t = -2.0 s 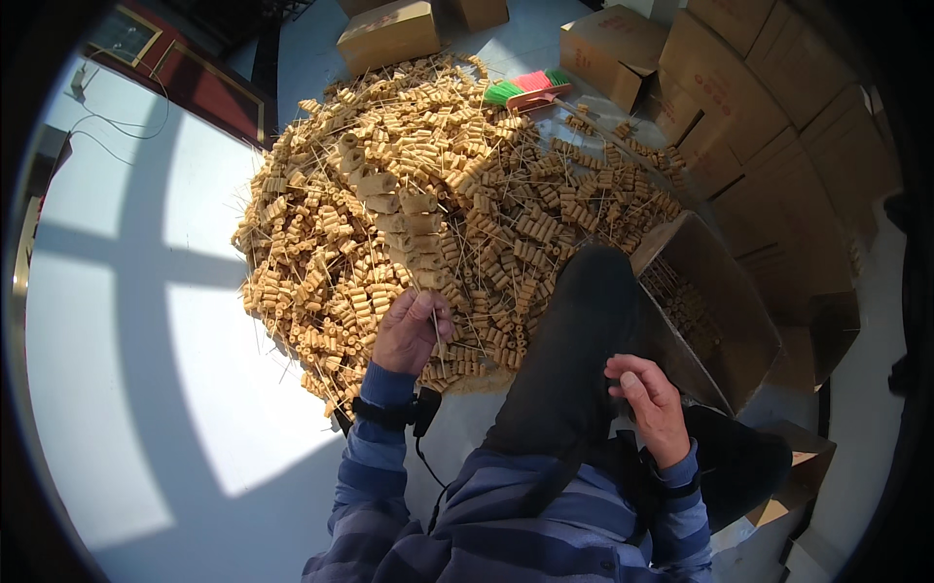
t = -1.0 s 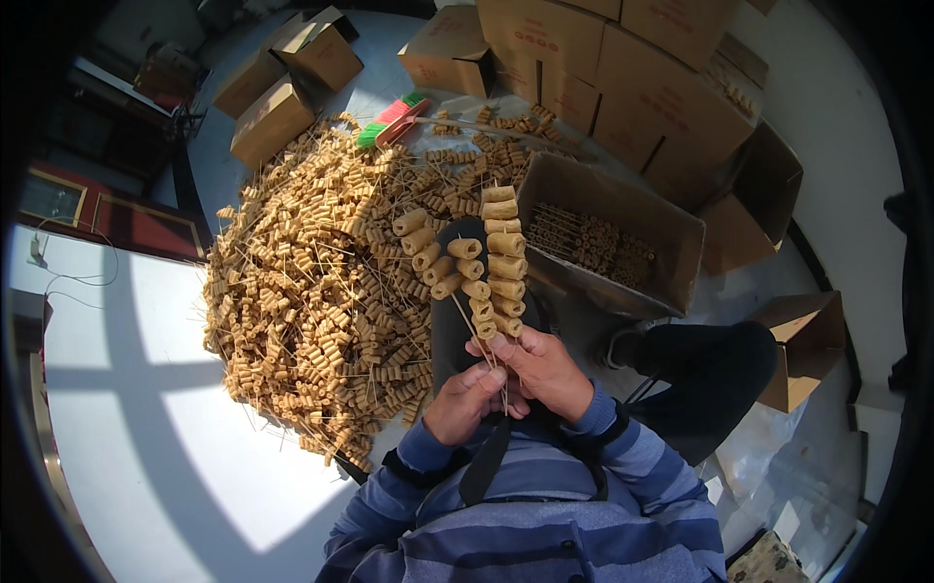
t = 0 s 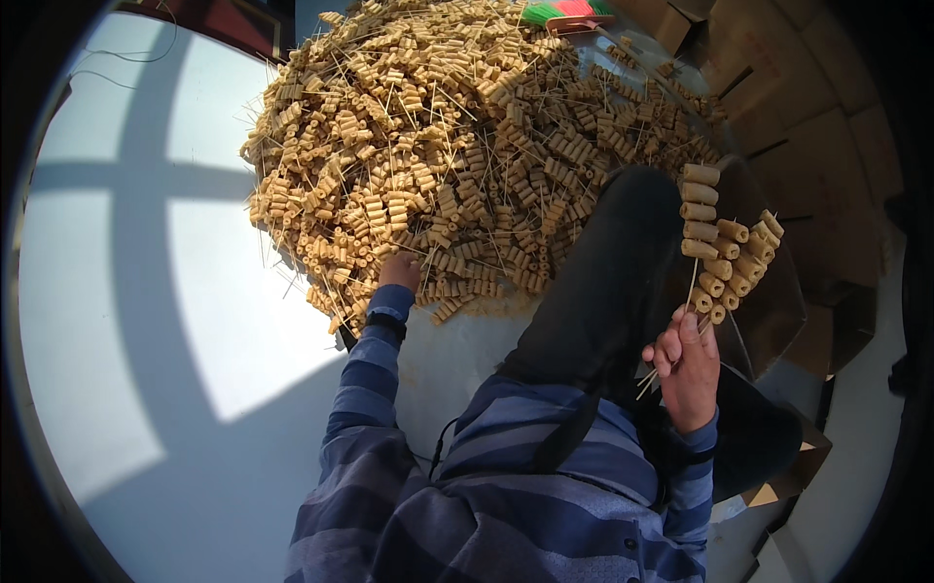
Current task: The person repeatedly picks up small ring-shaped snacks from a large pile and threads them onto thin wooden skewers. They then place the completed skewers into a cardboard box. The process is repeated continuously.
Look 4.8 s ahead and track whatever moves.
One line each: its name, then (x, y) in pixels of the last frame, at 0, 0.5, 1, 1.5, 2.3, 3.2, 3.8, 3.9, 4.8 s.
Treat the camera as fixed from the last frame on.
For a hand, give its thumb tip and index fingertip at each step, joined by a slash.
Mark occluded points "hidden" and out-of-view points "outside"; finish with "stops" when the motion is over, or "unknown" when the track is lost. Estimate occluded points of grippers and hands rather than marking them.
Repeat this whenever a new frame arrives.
bunch of ring snack skewers: (724, 248) (715, 253) (724, 256) (759, 300) (749, 317) (731, 324) (708, 308) (699, 314) (691, 297)
left hand: (418, 262)/(415, 255) (442, 249)/(438, 252) (649, 293)/(655, 290) (712, 319)/(702, 264) (705, 300)/(712, 275) (709, 312)/(730, 284) (688, 296)/(712, 272) (688, 304)/(711, 275) (688, 288)/(715, 256)
right hand: (696, 313)/(677, 318) (683, 321)/(667, 325) (683, 333)/(666, 325) (704, 366)/(696, 352) (703, 377)/(684, 370) (708, 388)/(679, 392) (704, 372)/(679, 369) (708, 369)/(686, 367) (704, 376)/(689, 365)

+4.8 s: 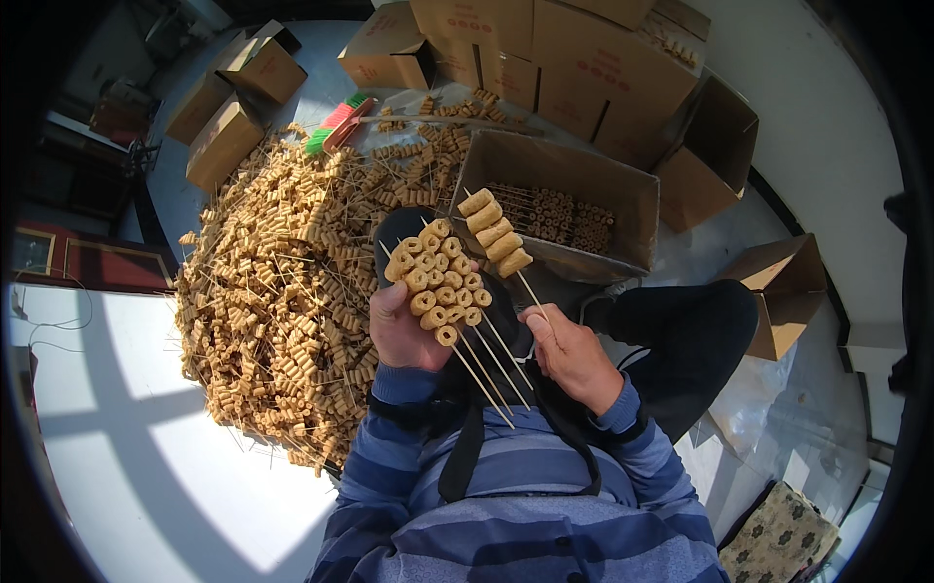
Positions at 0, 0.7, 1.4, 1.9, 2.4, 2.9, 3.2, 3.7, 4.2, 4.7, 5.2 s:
bunch of ring snack skewers: (445, 280) (444, 274) (454, 221) (450, 179) (514, 208) (496, 233) (496, 236) hidden hidden hidden hidden
left hand: (398, 284)/(440, 237) (395, 265)/(453, 230) (428, 234)/(459, 194) (425, 191)/(450, 162) (362, 235)/(363, 213) (396, 232)/(380, 220) (402, 240)/(387, 218) (384, 256)/(391, 237) (353, 403)/(354, 405) (292, 369)/(296, 382) (285, 385)/(281, 383)
right hand: (533, 320)/(527, 321) (503, 350)/(502, 354) (441, 274)/(488, 198) (448, 223)/(480, 166) (522, 234)/(530, 190) (506, 255)/(508, 218) (502, 256)/(508, 220) (502, 241)/(507, 223) (537, 229)/(530, 215) (578, 207)/(579, 196) (413, 226)/(404, 241)

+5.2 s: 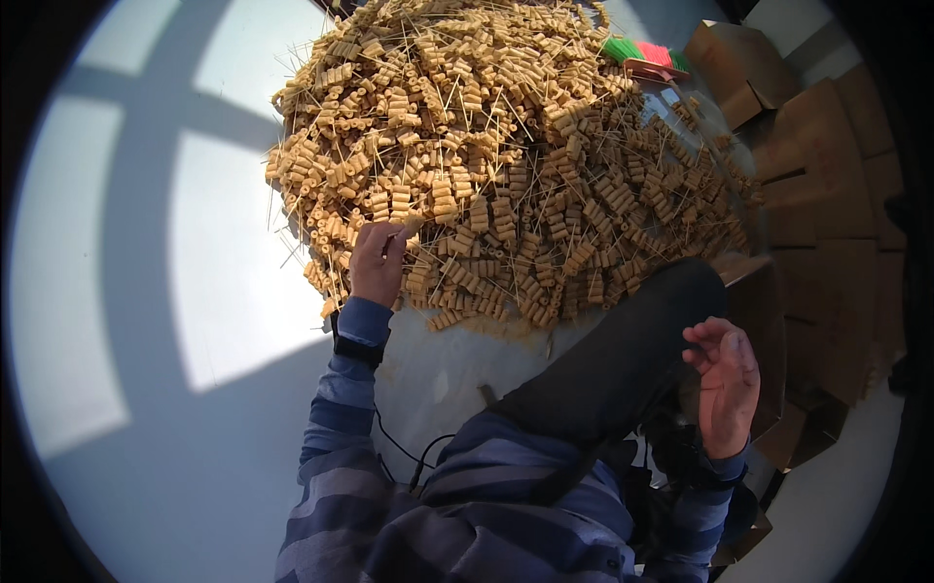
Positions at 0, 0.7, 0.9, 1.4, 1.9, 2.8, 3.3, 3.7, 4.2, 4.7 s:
bunch of ring snack skewers: (406, 222) (639, 277) (637, 271) (623, 268) (631, 276) (585, 266) (605, 268) (588, 268) (680, 326) (722, 408)
left hand: (402, 236)/(399, 229) (502, 335)/(512, 308) (418, 266)/(411, 254) (438, 276)/(430, 258) (413, 304)/(413, 292) (550, 355)/(558, 361) (349, 265)/(341, 267) (453, 280)/(467, 284) (636, 345)/(651, 332) (711, 359)/(735, 354)
right hand: (737, 339)/(712, 325) (600, 316)/(577, 320) (602, 320)/(580, 324) (590, 323)/(567, 326) (591, 320)/(568, 325) (580, 320)/(558, 325) (592, 319)/(575, 327) (569, 324)/(553, 328) (651, 395)/(635, 391) (687, 461)/(663, 460)

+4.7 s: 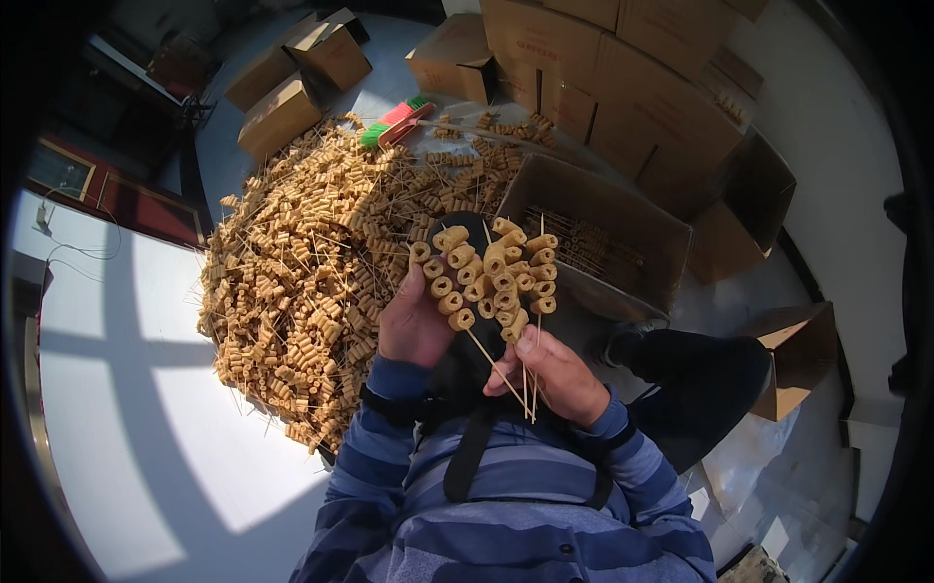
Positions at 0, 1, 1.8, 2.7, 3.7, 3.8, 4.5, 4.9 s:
bunch of ring snack skewers: (487, 277) (515, 281) (469, 289) (473, 304) (482, 301) (491, 304) (462, 278) (477, 288)
left hand: (408, 262)/(449, 241) (454, 275)/(492, 240) (424, 273)/(450, 238) (421, 279)/(494, 263) (428, 278)/(500, 259) (439, 279)/(507, 264) (397, 257)/(471, 224) (426, 262)/(498, 236)
right hand: (524, 337)/(506, 354) (531, 333)/(517, 345) (545, 336)/(529, 348) (579, 303)/(555, 304) (570, 273)/(546, 280) (562, 274)/(538, 276) (543, 319)/(525, 332) (537, 327)/(510, 354)

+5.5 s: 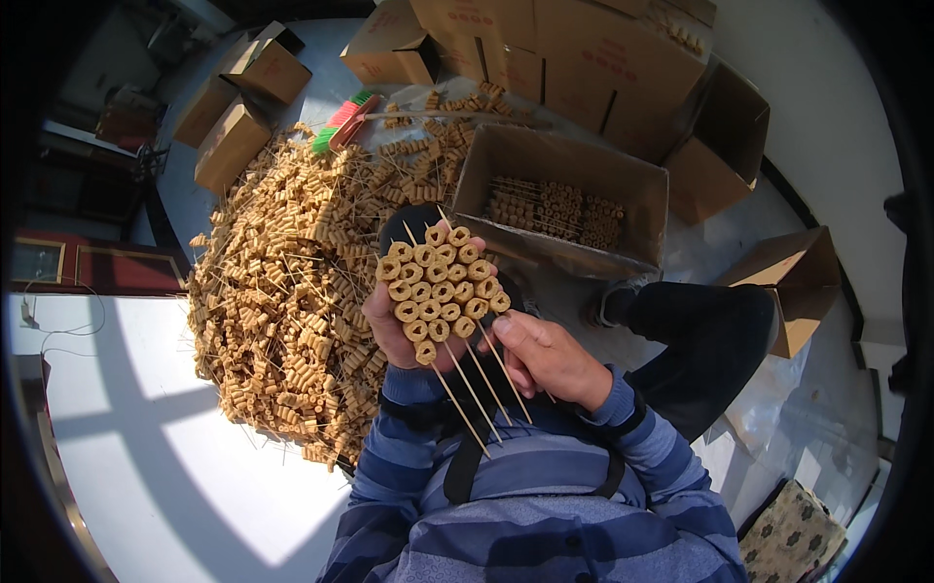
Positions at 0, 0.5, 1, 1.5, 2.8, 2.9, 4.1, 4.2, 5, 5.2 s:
bunch of ring snack skewers: (441, 289) (441, 289) (427, 276) (478, 230) (570, 196) (570, 196) (504, 213) stops
left hand: (372, 277)/(445, 226) (372, 281)/(443, 226) (398, 302)/(400, 219) (468, 231)/(457, 174) (512, 222)/(518, 206) (512, 223)/(519, 207) (508, 256)/(509, 242) stops
right hand: (503, 319)/(488, 351) (501, 321)/(495, 324) (417, 357)/(475, 231) (478, 273)/(520, 202) (576, 212)/(596, 167) (576, 212)/(597, 167) (516, 228)/(518, 184) (516, 227)/(516, 184) (521, 224)/(517, 193) (524, 215)/(515, 190)

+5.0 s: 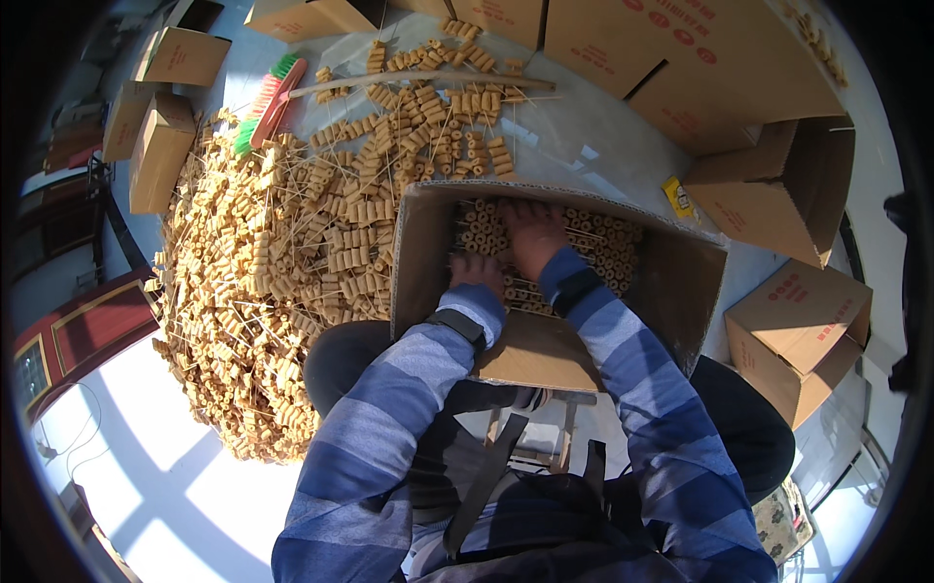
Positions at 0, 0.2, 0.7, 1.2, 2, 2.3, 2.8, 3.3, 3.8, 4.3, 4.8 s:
bunch of ring snack skewers: (486, 229) (484, 228) (518, 224) (497, 221) hidden hidden hidden hidden hidden hidden hidden
bunch of ring snack skewers: hidden hidden hidden hidden hidden hidden hidden hidden (296, 426) (225, 464) (319, 491)
left hand: (495, 292)/(492, 270) (496, 290)/(492, 273) (487, 261)/(473, 219) (335, 412)/(328, 400) (356, 458)/(355, 457) (337, 467)/(342, 469) (352, 451)/(329, 447) (338, 434)/(335, 440) (313, 434)/(318, 436) (243, 489)/(254, 483) (323, 537)/(342, 530)
right hand: (510, 247)/(504, 201) (514, 237)/(501, 201) (538, 251)/(531, 211) (535, 234)/(538, 218) (590, 274)/(582, 240) (526, 350)/(529, 304) (507, 372)/(511, 338) (521, 402)/(525, 378) (535, 395)/(536, 369) (423, 493)/(416, 464) (330, 511)/(321, 497)

